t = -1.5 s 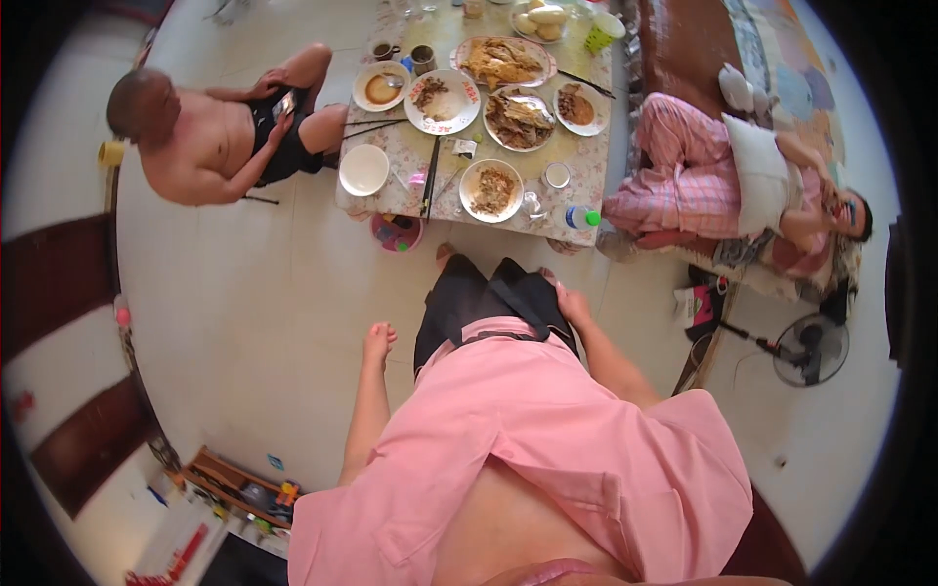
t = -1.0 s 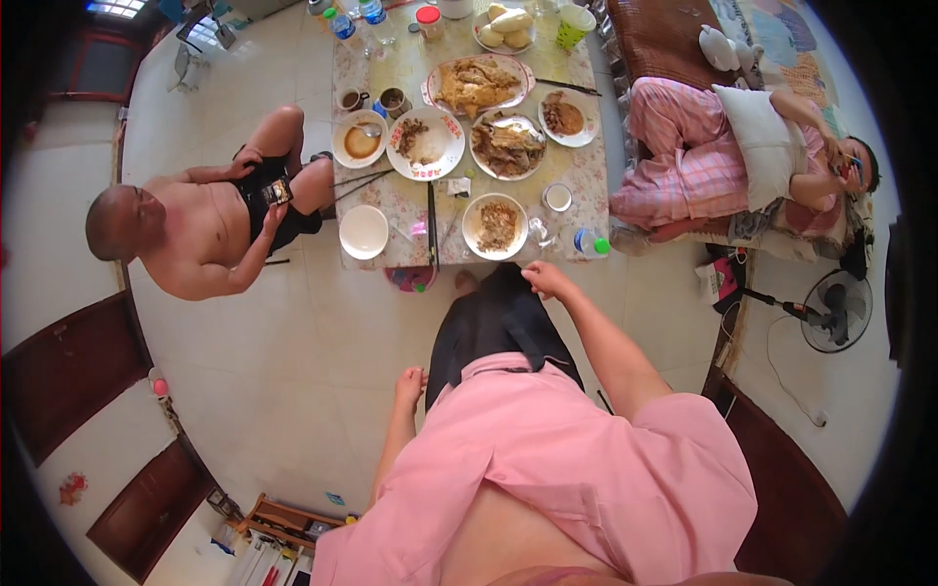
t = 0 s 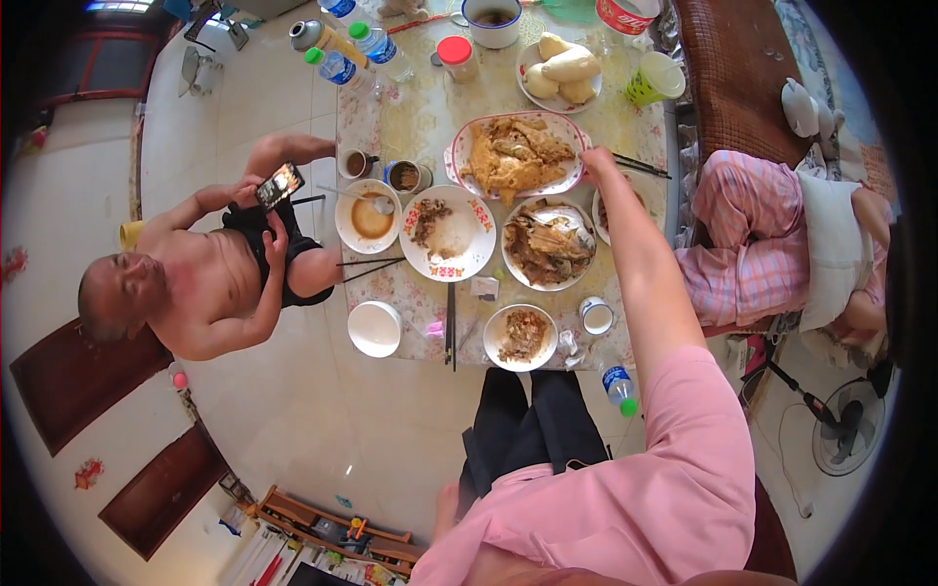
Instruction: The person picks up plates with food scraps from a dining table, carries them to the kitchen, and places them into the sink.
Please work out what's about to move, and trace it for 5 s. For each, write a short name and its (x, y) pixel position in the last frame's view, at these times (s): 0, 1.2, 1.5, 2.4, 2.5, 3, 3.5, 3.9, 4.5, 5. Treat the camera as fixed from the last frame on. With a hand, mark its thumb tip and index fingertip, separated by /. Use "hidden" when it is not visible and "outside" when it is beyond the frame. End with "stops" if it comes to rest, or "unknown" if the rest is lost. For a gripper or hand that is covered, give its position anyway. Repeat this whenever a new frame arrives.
oval pink-rimmed platter of fried food: (517, 154) (522, 170) (522, 248) (431, 387) (422, 391) (422, 393) (421, 395) (406, 379) (444, 430) (561, 472)
round white plate of fish scraps: (548, 243) (548, 243) (548, 243) (548, 243) (548, 243) (535, 243) (570, 265) (591, 427) (533, 530) (541, 548)
left hand: (450, 492)/(453, 492) (448, 478)/(452, 480) (406, 414)/(418, 413) (372, 444)/(383, 422) (368, 452)/(379, 430) unknown
right hand: (561, 158)/(560, 158) (584, 180)/(585, 180) (601, 251)/(597, 250) (590, 258)/(587, 248) (580, 256)/(574, 246) (572, 256)/(566, 249) (598, 273)/(592, 264) (606, 398)/(606, 377) (510, 519)/(517, 507) (504, 524)/(511, 517)

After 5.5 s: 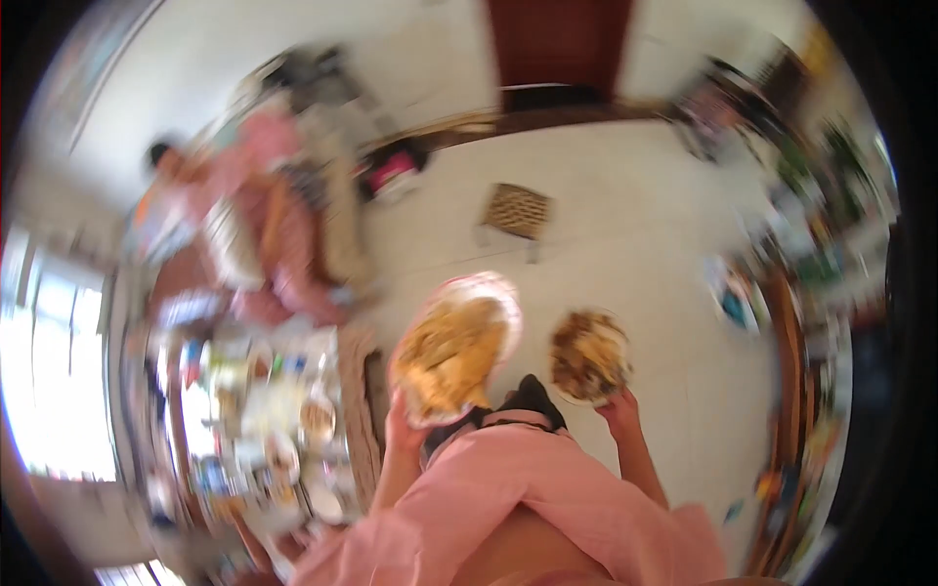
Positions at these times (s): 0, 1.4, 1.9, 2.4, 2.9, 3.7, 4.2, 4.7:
oval pink-rimmed platter of fried food: (456, 349) (480, 311) (517, 228) (609, 142) (666, 132) (732, 110) (763, 114) (800, 145)
round white plate of fish scraps: (589, 357) (615, 330) (632, 305) (676, 267) (731, 220) (756, 192) (773, 170) (780, 174)
left hand: (400, 390)/(412, 375) (426, 350)/(437, 337) (460, 240)/(470, 237) (565, 130)/(573, 138) (641, 118)/(640, 125) (715, 87)/(717, 95) (750, 93)/(750, 101) (789, 122)/(790, 130)
right hand: (607, 389)/(605, 376) (631, 367)/(629, 356) (640, 339)/(639, 331) (684, 288)/(683, 284) (747, 231)/(744, 230) (769, 191)/(767, 193) (782, 176)/(781, 176) (787, 170)/(786, 174)

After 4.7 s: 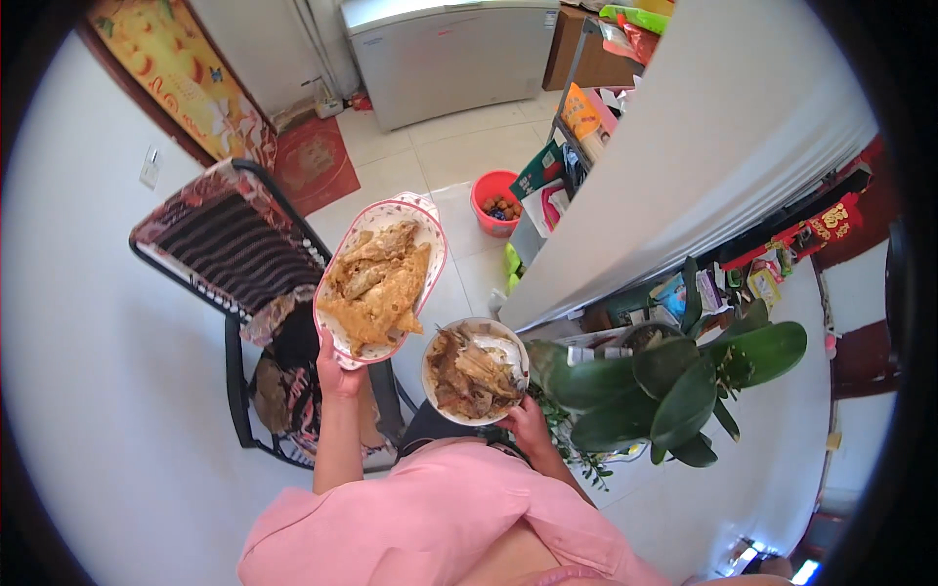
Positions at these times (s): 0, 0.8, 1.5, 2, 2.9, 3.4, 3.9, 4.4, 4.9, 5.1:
oval pink-rimmed platter of fried food: (381, 280) (393, 150) (371, 55) (330, 47) outside outside outside outside stops
round white plate of fish scraps: (475, 371) (464, 259) (457, 109) (465, 54) outside outside outside outside stops
left hand: (325, 330)/(339, 311) (338, 191)/(354, 186) (328, 100)/(340, 99) (291, 106)/(300, 106) (358, 20)/(363, 24) (403, 7)/(408, 11) (413, 5)/(417, 8) (416, 3)/(421, 4) (424, 4)/(429, 9) (416, 17)/(422, 20)
right hand: (508, 406)/(503, 392) (485, 323)/(485, 315) (484, 201)/(489, 196) (497, 128)/(501, 125) (483, 24)/(484, 25) (499, 11)/(498, 11) (487, 1)/(486, 2) outside/(476, 0) (481, 4)/(481, 7) (457, 3)/(459, 6)

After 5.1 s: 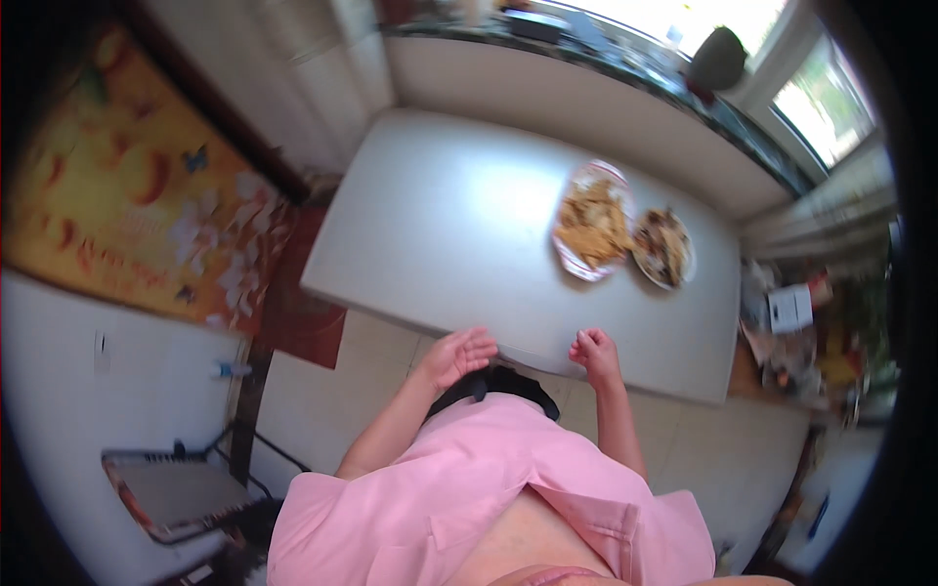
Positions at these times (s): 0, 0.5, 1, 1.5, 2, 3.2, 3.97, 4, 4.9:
left hand: (471, 330)/(488, 331) (384, 406)/(393, 395) (454, 480)/(458, 476) (395, 484)/(399, 482) (448, 474)/(453, 473) (283, 554)/(287, 551) (274, 577)/(279, 574) (272, 577)/(276, 574) outside
right hand: (584, 334)/(582, 338) (479, 336)/(473, 337) (414, 335)/(413, 335) (315, 394)/(315, 397) (257, 437)/(262, 436) (228, 498)/(231, 500) (236, 539)/(239, 539) (234, 538)/(237, 537) (222, 536)/(225, 535)

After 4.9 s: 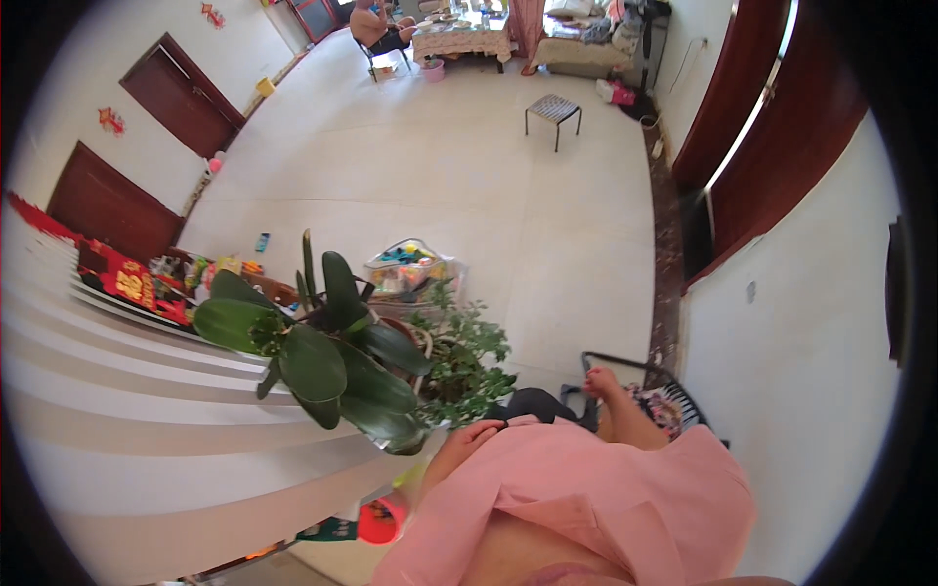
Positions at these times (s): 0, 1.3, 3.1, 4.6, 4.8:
left hand: (496, 433)/(502, 428) (559, 214)/(556, 216) (462, 161)/(462, 168) (430, 90)/(432, 93) (418, 91)/(420, 93)
right hand: (588, 376)/(584, 375) (629, 287)/(628, 289) (567, 127)/(566, 129) (486, 53)/(485, 56) (488, 56)/(488, 59)

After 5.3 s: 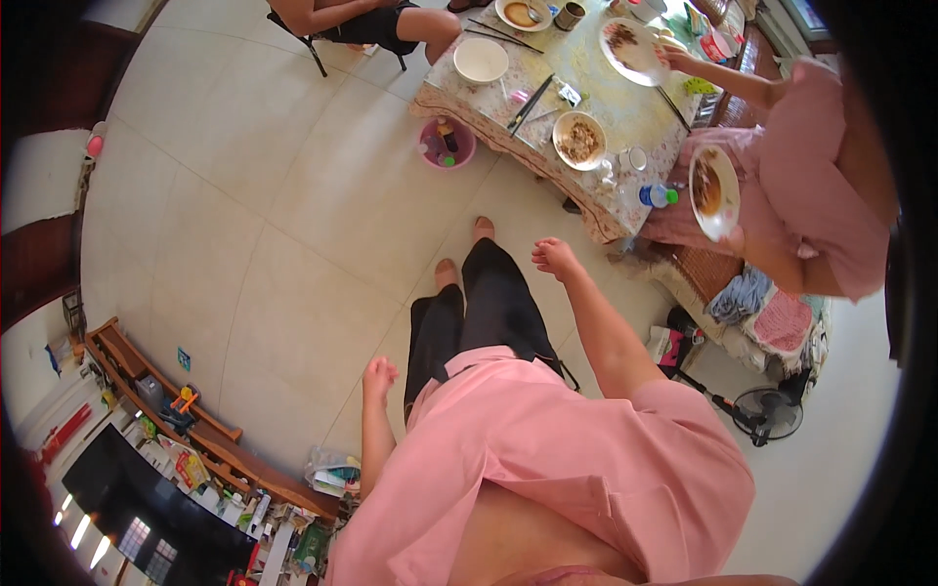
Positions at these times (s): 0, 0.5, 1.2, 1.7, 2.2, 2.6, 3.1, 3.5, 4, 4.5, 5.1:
pair of black chopsticks: (531, 104) (531, 104) (543, 100) (621, 101) (655, 110) (651, 104) (653, 80) (592, 86) (564, 138) (569, 176) (572, 172)
pair of black chopsticks: (674, 108) (674, 108) (674, 108) (674, 108) (674, 108) (652, 97) (658, 80) (597, 81) (571, 133) (576, 171) (578, 167)
pair of black chopsticks: (504, 35) (504, 35) (504, 35) (504, 35) (504, 35) (491, 42) (506, 40) (554, 49) (552, 141) (564, 182) (566, 180)
small pink plastic piece: (519, 97) (519, 97) (519, 97) (519, 97) (519, 97) (519, 97) (519, 97) (519, 97) (519, 97) (496, 90) (508, 92)
left hand: (382, 360)/(387, 362) (422, 408)/(426, 407) (395, 347)/(401, 353) (396, 137)/(394, 142) (441, 59)/(446, 43) (439, 50)/(438, 48) (455, 48)/(460, 43) (509, 75)/(508, 71) (485, 141)/(486, 150) (485, 104)/(483, 106) (488, 113)/(482, 98)
right hand: (539, 245)/(534, 245) (521, 131)/(528, 136) (527, 110)/(535, 122) (603, 119)/(600, 120) (657, 133)/(654, 129) (656, 128)/(657, 125) (645, 103)/(648, 107) (563, 102)/(552, 112) (532, 153)/(520, 162) (540, 187)/(536, 193) (549, 182)/(544, 186)

